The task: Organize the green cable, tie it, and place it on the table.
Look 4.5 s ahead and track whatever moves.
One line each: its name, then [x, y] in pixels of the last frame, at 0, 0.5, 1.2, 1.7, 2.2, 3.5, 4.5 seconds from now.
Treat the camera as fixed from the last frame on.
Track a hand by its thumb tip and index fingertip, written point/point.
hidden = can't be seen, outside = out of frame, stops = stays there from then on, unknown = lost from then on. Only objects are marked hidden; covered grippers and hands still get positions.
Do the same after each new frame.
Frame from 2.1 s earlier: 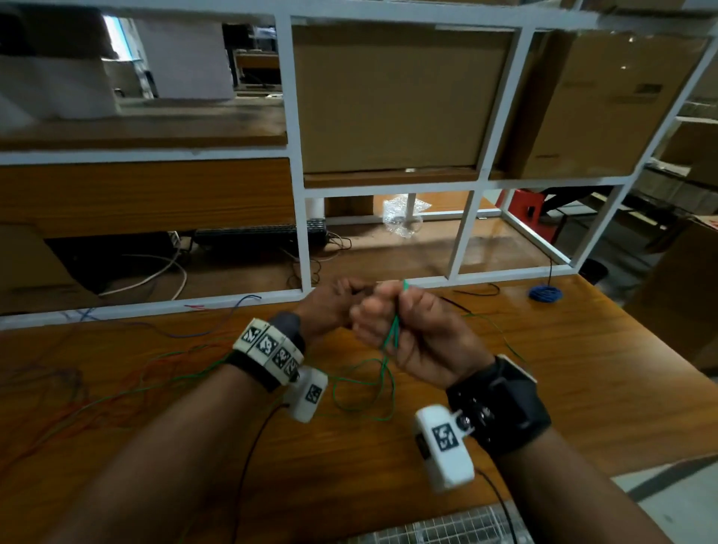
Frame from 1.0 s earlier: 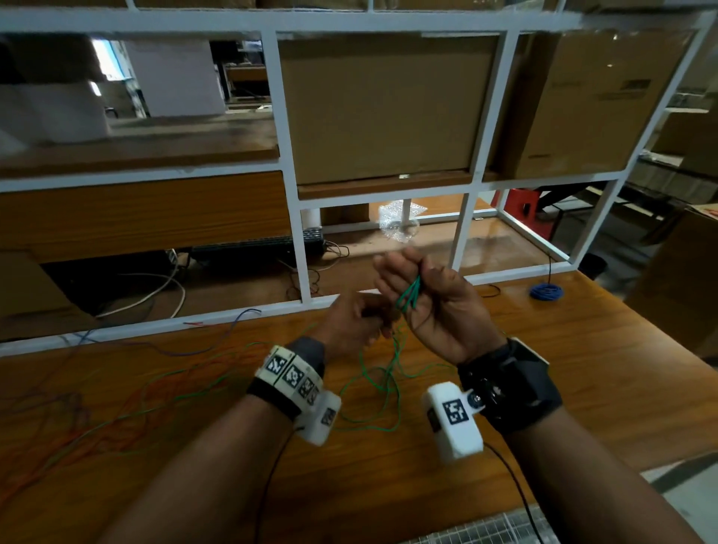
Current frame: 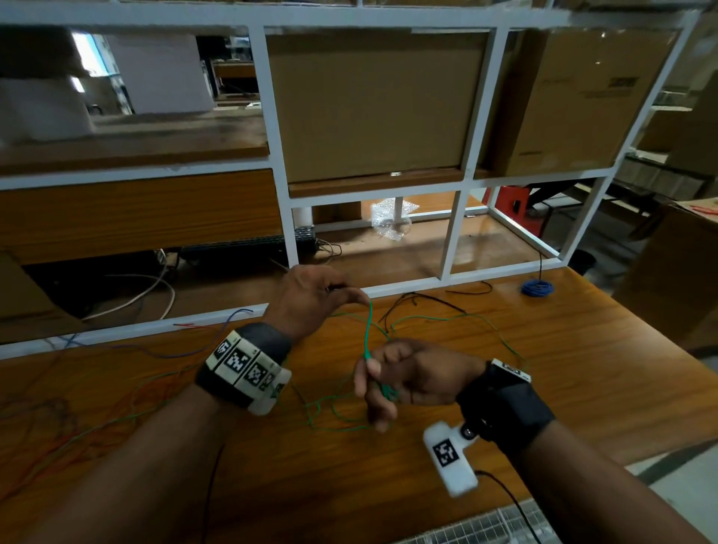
green cable: [375, 370] [391, 341] [370, 383] [396, 336] [379, 373] [373, 343] [384, 356]
left hand: [365, 292]/[362, 296] [381, 333]/[374, 355] [338, 264]/[345, 270] [373, 351]/[380, 357] [335, 295]/[332, 292] [354, 319]/[360, 320] [365, 310]/[371, 305]
right hand: [361, 367]/[357, 398] [437, 247]/[412, 252] [353, 363]/[335, 386] [451, 242]/[425, 239] [364, 357]/[357, 392] [367, 307]/[348, 331] [376, 355]/[358, 363]

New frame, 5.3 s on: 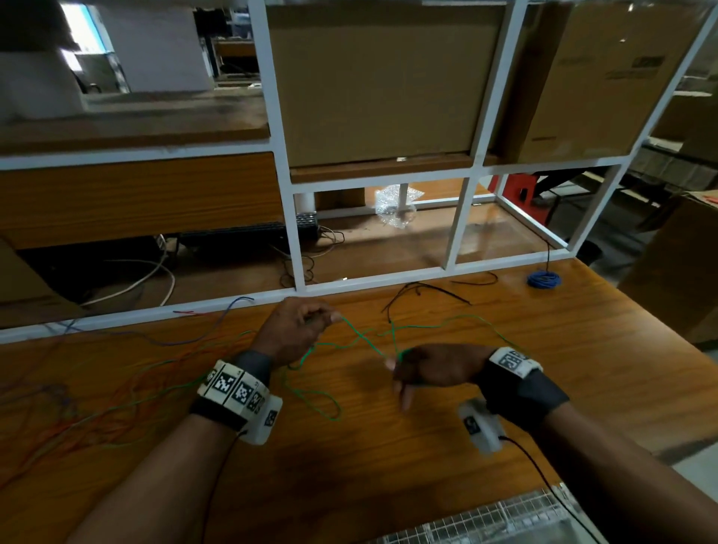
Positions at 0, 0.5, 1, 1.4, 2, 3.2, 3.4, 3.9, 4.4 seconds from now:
green cable: [387, 353] [407, 268] [414, 294] [399, 312] [403, 309] [398, 354] [411, 306] [445, 263] [396, 349]
left hand: [338, 313]/[341, 318] [381, 346]/[380, 344] [353, 323]/[336, 354] [349, 318]/[350, 341] [372, 329]/[371, 320] [355, 248]/[353, 244] [357, 273]/[362, 276] [355, 348]/[363, 347] [360, 318]/[369, 316]
right hand: [386, 364]/[402, 401] [421, 236]/[396, 232] [400, 312]/[400, 320] [380, 328]/[392, 351] [390, 327]/[387, 336] [386, 350]/[378, 363] [409, 290]/[390, 294] [438, 251]/[420, 253] [381, 360]/[394, 386]

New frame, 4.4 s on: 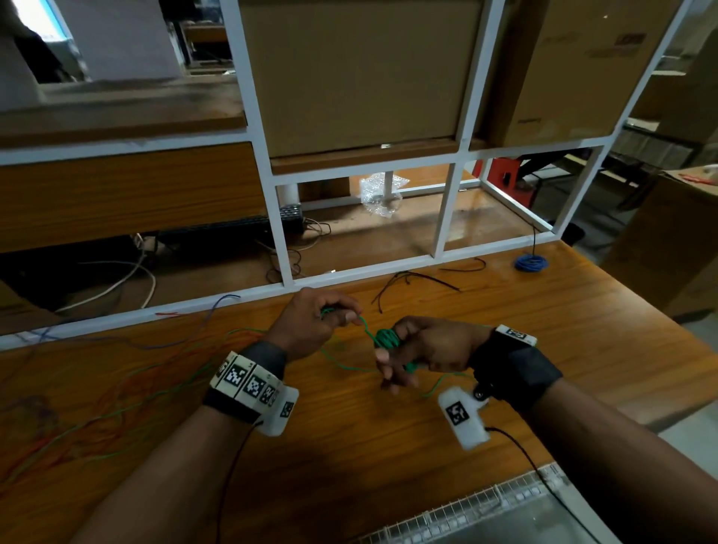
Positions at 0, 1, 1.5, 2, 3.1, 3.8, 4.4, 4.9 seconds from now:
green cable: [389, 342] [466, 293] [436, 308] [428, 303] [424, 265] [451, 297] [425, 308] [445, 304]
left hand: [351, 313]/[360, 310] [273, 308]/[285, 300] [336, 305]/[338, 290] [413, 313]/[409, 310] [400, 317]/[408, 302] [352, 333]/[357, 309] [421, 303]/[397, 284] [370, 319]/[370, 322]
right hand: [375, 354]/[388, 380] [444, 311]/[456, 316] [424, 322]/[433, 335] [406, 312]/[419, 331] [401, 267]/[397, 284] [442, 313]/[436, 327] [416, 319]/[433, 331] [434, 319]/[431, 332]

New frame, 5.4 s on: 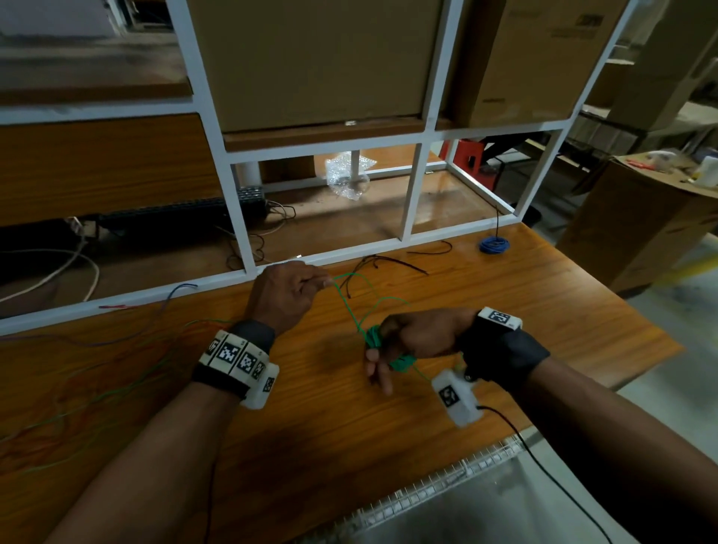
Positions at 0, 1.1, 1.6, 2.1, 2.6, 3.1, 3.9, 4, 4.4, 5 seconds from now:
green cable: [381, 343] [378, 335] [390, 288] [371, 302] [393, 204] [362, 325] [383, 287] [364, 309] [359, 282] [406, 273]
left hand: [329, 278]/[331, 274] [300, 302]/[307, 290] [292, 293]/[295, 285] [279, 285]/[286, 281] [335, 314]/[339, 317] [314, 249]/[312, 264] [328, 288]/[326, 288] [326, 279]/[324, 276] [325, 273]/[331, 271] [299, 304]/[301, 307]
right hand: [376, 358]/[383, 384] [374, 350]/[392, 367] [390, 263]/[388, 275] [370, 276]/[361, 290] [370, 205]/[367, 202] [353, 345]/[353, 359] [348, 287]/[381, 318] [331, 325]/[367, 346] [355, 271]/[323, 282] [385, 284]/[387, 300]

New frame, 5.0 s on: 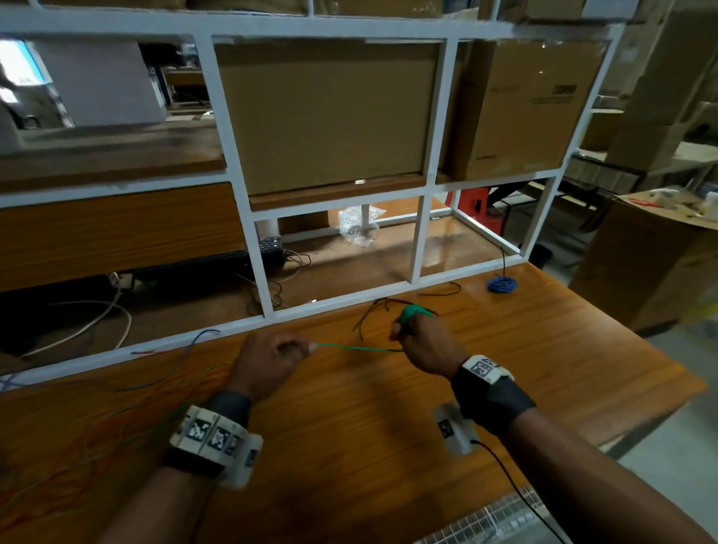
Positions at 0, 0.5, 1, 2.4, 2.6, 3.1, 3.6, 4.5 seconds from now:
green cable: [413, 314] [363, 333] [409, 309] [381, 344] [389, 300] [383, 326] [397, 308] [400, 342]
left hand: [315, 345]/[316, 348] [336, 314]/[347, 314] [320, 343]/[322, 348] [345, 309]/[347, 307] [366, 334]/[373, 335] [362, 315]/[359, 317] [369, 323]/[380, 333] [378, 291]/[387, 281]
right hand: [394, 325]/[397, 340] [373, 307]/[330, 330] [382, 299]/[381, 328] [372, 329]/[358, 349] [401, 265]/[361, 278] [361, 322]/[369, 361] [400, 275]/[380, 281] [398, 328]/[405, 352]

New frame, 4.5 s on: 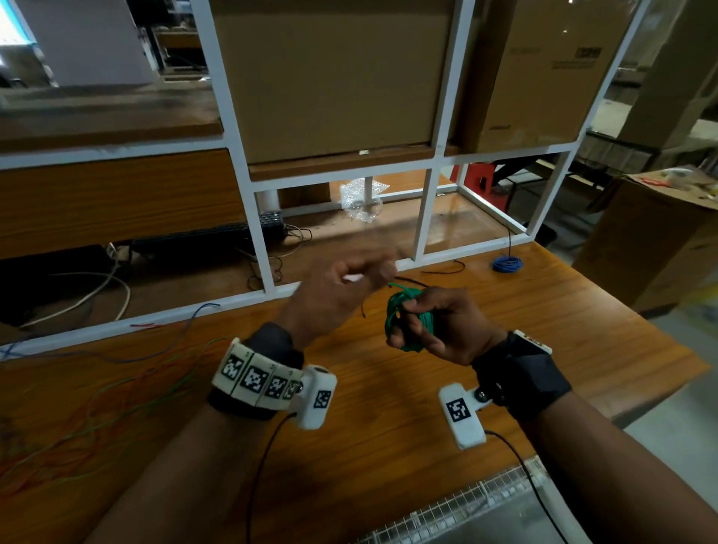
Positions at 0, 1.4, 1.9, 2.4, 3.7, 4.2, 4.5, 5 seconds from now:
green cable: [407, 319] [351, 350] [339, 360] [358, 352] [399, 294] [403, 294] [391, 300] [374, 305]
short black tie wire: [450, 271] [450, 271] [450, 271] [450, 271] [450, 270] [437, 271] [421, 281] [403, 304]
left hand: [385, 265]/[395, 256] [340, 327]/[341, 320] [329, 347]/[328, 327] [354, 333]/[356, 319] [394, 282]/[388, 276] [397, 282]/[395, 276] [384, 287]/[381, 281] [367, 292]/[362, 286]
right hand: [405, 304]/[412, 329] [364, 341]/[361, 330] [353, 351]/[348, 341] [370, 343]/[369, 332] [464, 263]/[464, 263] [453, 278]/[452, 276] [434, 287]/[430, 281] [419, 312]/[419, 313]

